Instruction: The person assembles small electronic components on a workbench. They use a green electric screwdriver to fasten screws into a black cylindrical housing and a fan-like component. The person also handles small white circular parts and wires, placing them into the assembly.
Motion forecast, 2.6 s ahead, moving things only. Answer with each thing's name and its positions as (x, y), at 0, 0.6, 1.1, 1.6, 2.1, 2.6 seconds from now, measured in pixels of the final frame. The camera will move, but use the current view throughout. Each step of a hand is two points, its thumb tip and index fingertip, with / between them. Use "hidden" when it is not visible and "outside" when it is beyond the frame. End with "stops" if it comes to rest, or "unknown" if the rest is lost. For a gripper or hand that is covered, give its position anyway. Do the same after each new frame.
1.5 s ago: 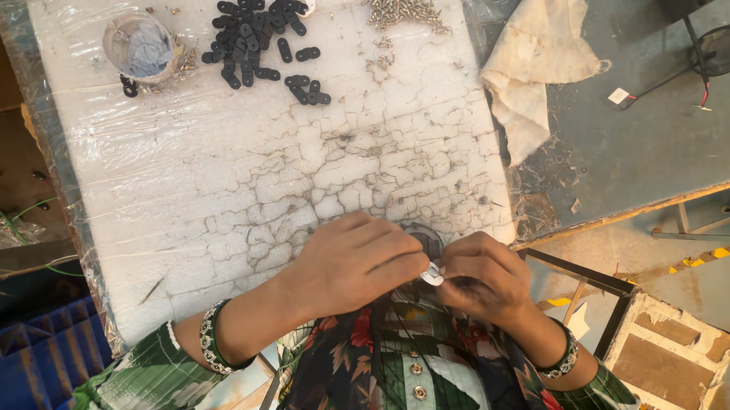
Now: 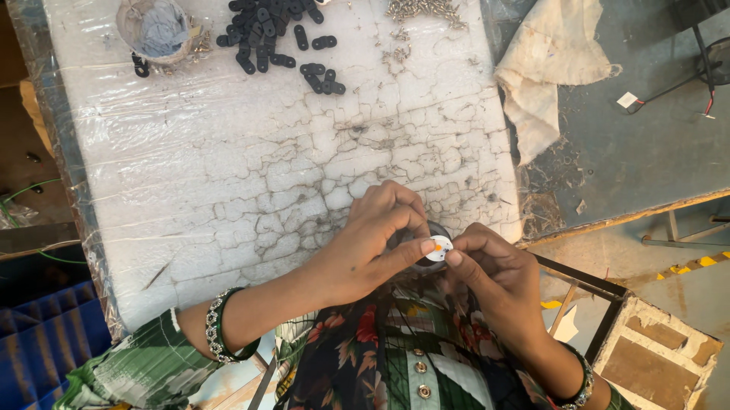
left hand: (430, 251)/(421, 247) (427, 259)/(437, 238) (423, 256)/(433, 234) (418, 258)/(425, 235) (416, 272)/(428, 243) (410, 290)/(417, 246)
right hand: (454, 256)/(448, 257) (453, 248)/(448, 250) (452, 248)/(446, 249) (423, 279)/(466, 222) (418, 272)/(457, 218) (419, 276)/(460, 220)

